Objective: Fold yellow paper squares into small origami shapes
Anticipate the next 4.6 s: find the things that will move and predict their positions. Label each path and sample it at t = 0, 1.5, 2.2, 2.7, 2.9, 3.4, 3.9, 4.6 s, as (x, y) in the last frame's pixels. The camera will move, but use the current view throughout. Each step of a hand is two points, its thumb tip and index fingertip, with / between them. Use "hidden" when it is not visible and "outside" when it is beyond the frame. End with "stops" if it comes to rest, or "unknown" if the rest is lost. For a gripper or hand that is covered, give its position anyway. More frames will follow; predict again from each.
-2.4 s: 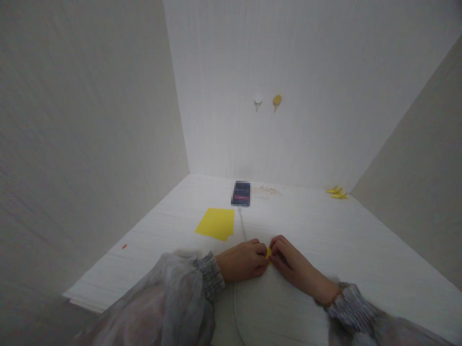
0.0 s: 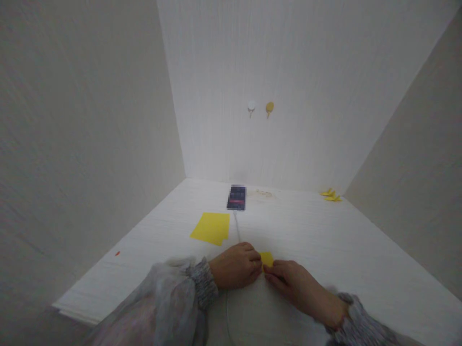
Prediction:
left hand: (261, 271)/(261, 269) (262, 284)/(267, 266) (262, 283)/(266, 266) (258, 273)/(263, 266) (253, 256)/(258, 252) (256, 258)/(256, 258) (254, 259)/(254, 258) (252, 257)/(255, 253)
right hand: (268, 275)/(267, 286) (268, 262)/(266, 267) (269, 266)/(266, 271) (269, 273)/(262, 271) (268, 275)/(260, 273) (270, 274)/(255, 266) stops

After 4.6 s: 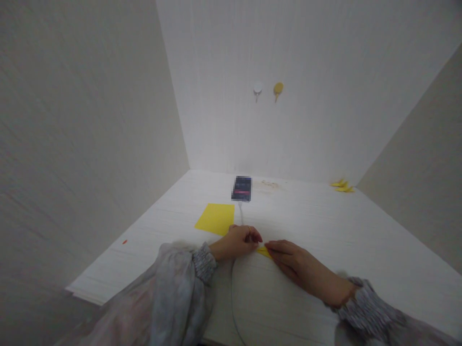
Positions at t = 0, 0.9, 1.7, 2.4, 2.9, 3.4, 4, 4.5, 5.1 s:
left hand: (258, 245)/(261, 242) (263, 256)/(263, 251) (261, 257)/(257, 253) (255, 255)/(251, 255) (265, 256)/(269, 257) (266, 259)/(271, 259) (269, 262)/(269, 261) (274, 269)/(269, 261) (275, 269)/(270, 260)
right hand: (276, 259)/(263, 255) (274, 257)/(261, 251) (273, 255)/(261, 249) (274, 255)/(260, 250) (281, 254)/(263, 254) (276, 250)/(273, 248) (274, 246)/(276, 250) stops

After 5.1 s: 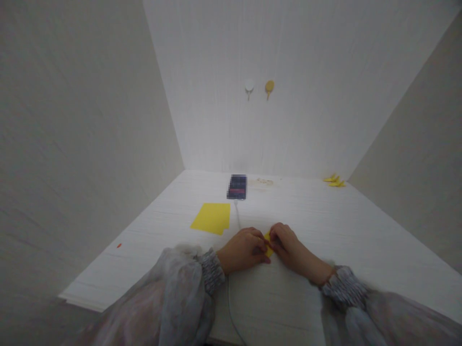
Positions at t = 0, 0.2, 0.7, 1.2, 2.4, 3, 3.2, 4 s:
left hand: (273, 264)/(268, 256) (273, 264)/(274, 251) (272, 270)/(275, 260) (269, 269)/(273, 265) (267, 254)/(265, 241) (267, 254)/(265, 240) (267, 254)/(266, 241) (264, 247)/(264, 245)

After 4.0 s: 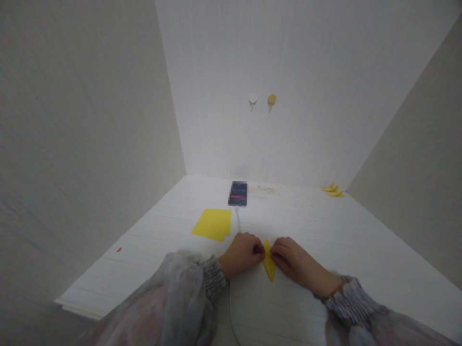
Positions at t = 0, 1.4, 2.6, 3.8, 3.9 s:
folded yellow paper: (269, 259) (269, 260) (269, 259) (268, 239) (266, 237)
left hand: (263, 256)/(264, 254) (268, 264)/(268, 262) (265, 265)/(266, 262) (269, 246)/(263, 235) (269, 245)/(262, 232)
right hand: (274, 256)/(270, 259) (283, 267)/(269, 265) (278, 265)/(277, 273) (274, 233)/(272, 237) (271, 230)/(270, 235)

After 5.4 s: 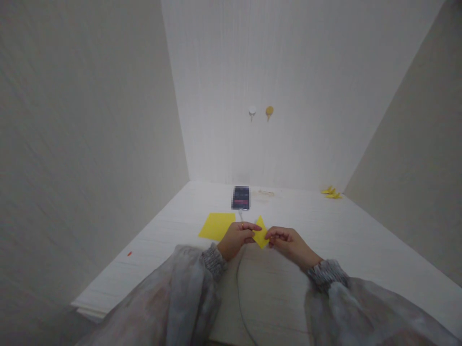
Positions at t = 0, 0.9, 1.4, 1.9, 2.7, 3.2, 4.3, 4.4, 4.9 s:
left hand: (258, 234)/(262, 229) (263, 237)/(264, 238) (265, 246)/(263, 232) (266, 244)/(264, 230) (266, 237)/(266, 229) (265, 227)/(266, 229) (265, 233)/(265, 231) stops
right hand: (269, 238)/(266, 238) (268, 248)/(262, 254) (267, 244)/(266, 247) (269, 238)/(267, 241) (271, 234)/(264, 233) (274, 233)/(265, 233) (272, 234)/(266, 232) stops

